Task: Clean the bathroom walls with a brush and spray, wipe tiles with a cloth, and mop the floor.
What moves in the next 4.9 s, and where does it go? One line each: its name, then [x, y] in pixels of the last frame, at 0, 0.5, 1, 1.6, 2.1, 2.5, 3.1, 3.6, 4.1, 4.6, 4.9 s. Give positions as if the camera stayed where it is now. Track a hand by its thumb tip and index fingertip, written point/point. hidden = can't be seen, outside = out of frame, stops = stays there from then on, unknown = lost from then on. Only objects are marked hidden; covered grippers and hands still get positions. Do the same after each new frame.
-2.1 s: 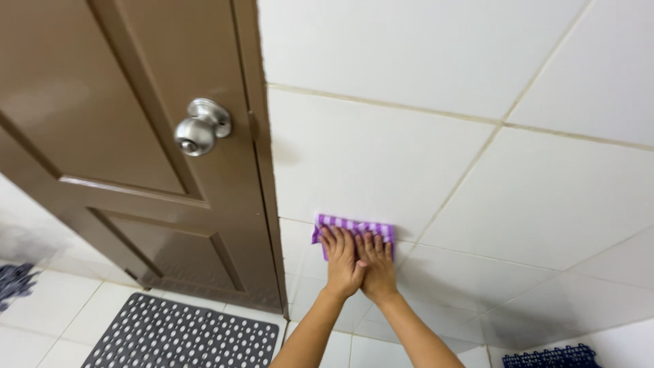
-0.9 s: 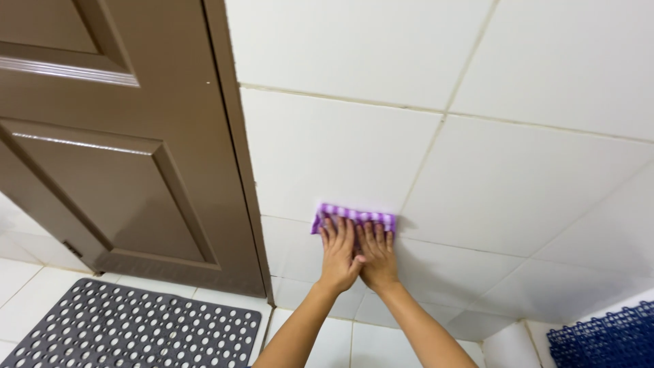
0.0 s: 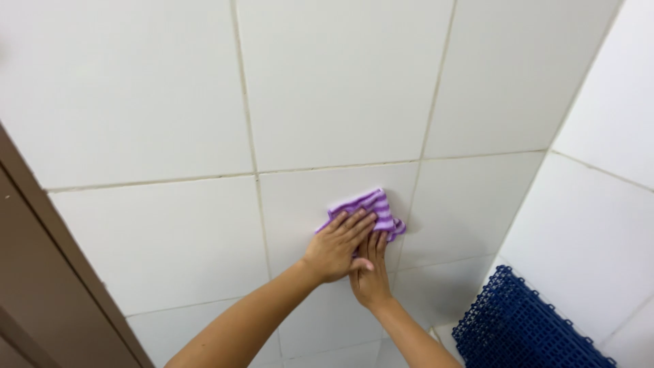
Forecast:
purple and white striped cloth: [366, 210] [476, 124] [536, 26] [531, 152] [428, 246] [360, 275] [161, 313] [198, 357] [217, 345] outside outside
left hand: [376, 271]/[374, 221] [492, 183]/[477, 132] [562, 85]/[539, 36] [556, 200]/[533, 162] [443, 296]/[433, 254] [377, 323]/[365, 283] [164, 352]/[150, 314] outside/[183, 359] outside/[221, 346] outside outside
right hand: [347, 255]/[364, 225] [451, 172]/[474, 142] [510, 87]/[529, 49] [499, 199]/[525, 174] [402, 282]/[427, 255] [344, 313]/[355, 285] [168, 350]/[168, 317] outside/[205, 359] outside/[217, 351] outside outside

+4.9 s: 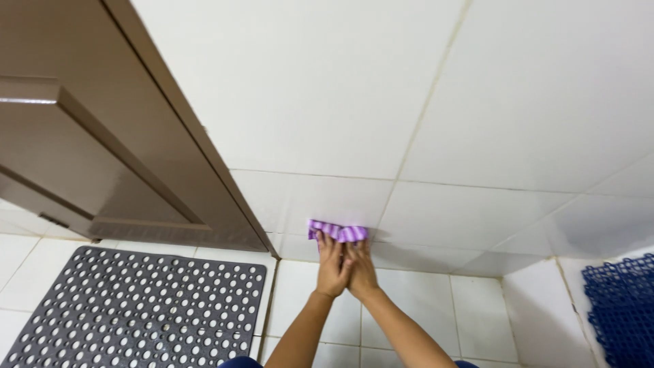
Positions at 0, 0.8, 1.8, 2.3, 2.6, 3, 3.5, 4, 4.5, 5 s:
purple and white striped cloth: [338, 232] [467, 228] [550, 238] [399, 230] [368, 147] outside hidden hidden hidden hidden
left hand: [351, 256]/[336, 232] [502, 275]/[497, 239] [597, 287]/[586, 248] [414, 263]/[406, 232] [343, 191]/[344, 137] unknown
right hand: [337, 259]/[337, 236] [480, 262]/[503, 241] [551, 257]/[577, 244] [407, 251]/[423, 229] [334, 192]/[376, 135] outside unknown

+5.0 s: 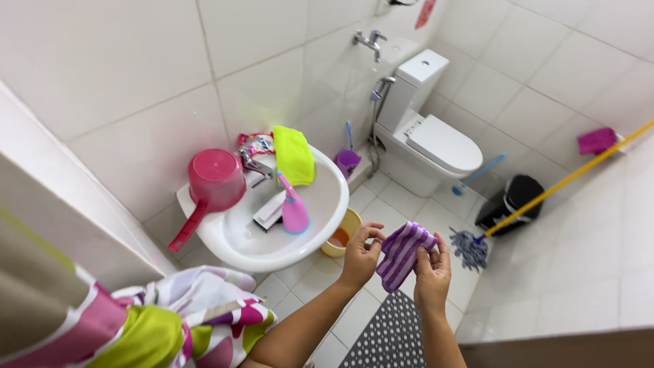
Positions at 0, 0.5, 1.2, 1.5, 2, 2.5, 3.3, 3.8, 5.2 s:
purple and white striped cloth: [405, 251] [361, 194] [316, 178] [304, 190] stops
neon yellow cloth: [293, 155] [293, 155] [293, 155] [293, 155] [293, 155] [282, 147] [330, 99] [333, 95] [399, 95]
left hand: [380, 238]/[383, 237] [345, 186]/[343, 184] [317, 181]/[314, 180] [305, 168]/[302, 168] [295, 152]/[296, 150] [306, 147]/[308, 151] [321, 95]/[319, 100] [299, 69]/[294, 87] [376, 80]/[383, 92]
right hand: [423, 247]/[434, 232] [382, 178]/[385, 164] [328, 159]/[324, 142] [315, 156]/[310, 145] [299, 133]/[301, 133] [284, 131]/[285, 133] [322, 106]/[311, 101] [328, 65]/[322, 70] [402, 90]/[391, 84]

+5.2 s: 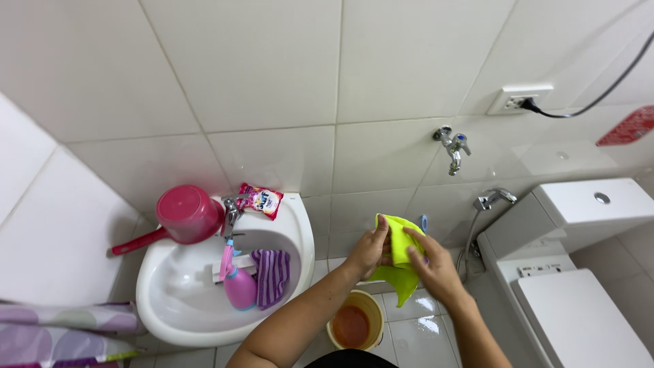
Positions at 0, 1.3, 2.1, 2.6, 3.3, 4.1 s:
neon yellow cloth: [400, 256] [369, 259] [235, 98] [229, 33] [278, 139] [286, 238]
pink spray bottle: [238, 283] [238, 283] [238, 283] [238, 283] [238, 283] [231, 267]
left hand: [381, 217]/[402, 232] [340, 244]/[331, 240] [177, 79]/[186, 62] [224, 60]/[200, 24] [253, 117]/[252, 120] [225, 245]/[218, 243]
right hand: [411, 250]/[406, 231] [402, 243]/[399, 234] [289, 83]/[293, 50] [240, 63]/[244, 24] [302, 137]/[300, 122] [279, 260]/[277, 250]

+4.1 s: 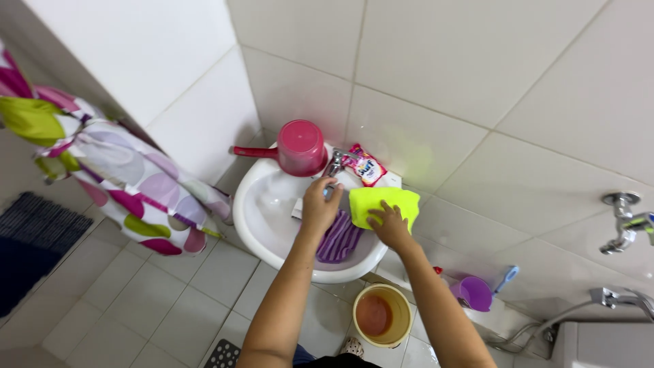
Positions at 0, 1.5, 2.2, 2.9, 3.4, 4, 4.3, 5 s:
pink spray bottle: [328, 204] [389, 294] outside outside outside outside outside outside
white scrub brush: [298, 210] [356, 236] outside outside outside outside outside outside
left hand: [341, 185]/[334, 180] [344, 243]/[348, 226] outside outside outside outside outside outside
right hand: [368, 222]/[370, 212] [423, 287]/[416, 281] outside outside outside outside outside outside

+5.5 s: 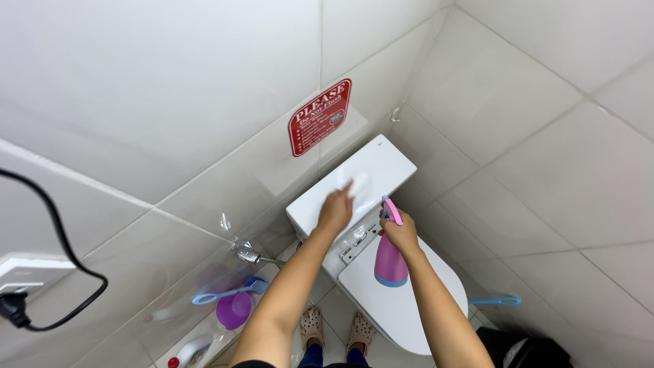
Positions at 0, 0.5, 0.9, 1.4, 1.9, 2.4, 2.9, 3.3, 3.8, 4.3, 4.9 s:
pink spray bottle: [391, 255] [396, 248] [391, 233] [335, 202] [339, 186] stops
white scrub brush: [354, 189] [368, 159] [360, 151] [305, 200] [308, 194] stops
left hand: [357, 203]/[360, 185] [372, 173]/[373, 157] [357, 160]/[354, 143] [309, 213]/[297, 194] [394, 280]/[394, 271] outside outside outside outside outside outside
right hand: [383, 221]/[381, 216] [392, 213]/[389, 207] [398, 205]/[400, 191] [324, 187]/[339, 168] [420, 277]/[443, 264] outside outside outside outside outside outside

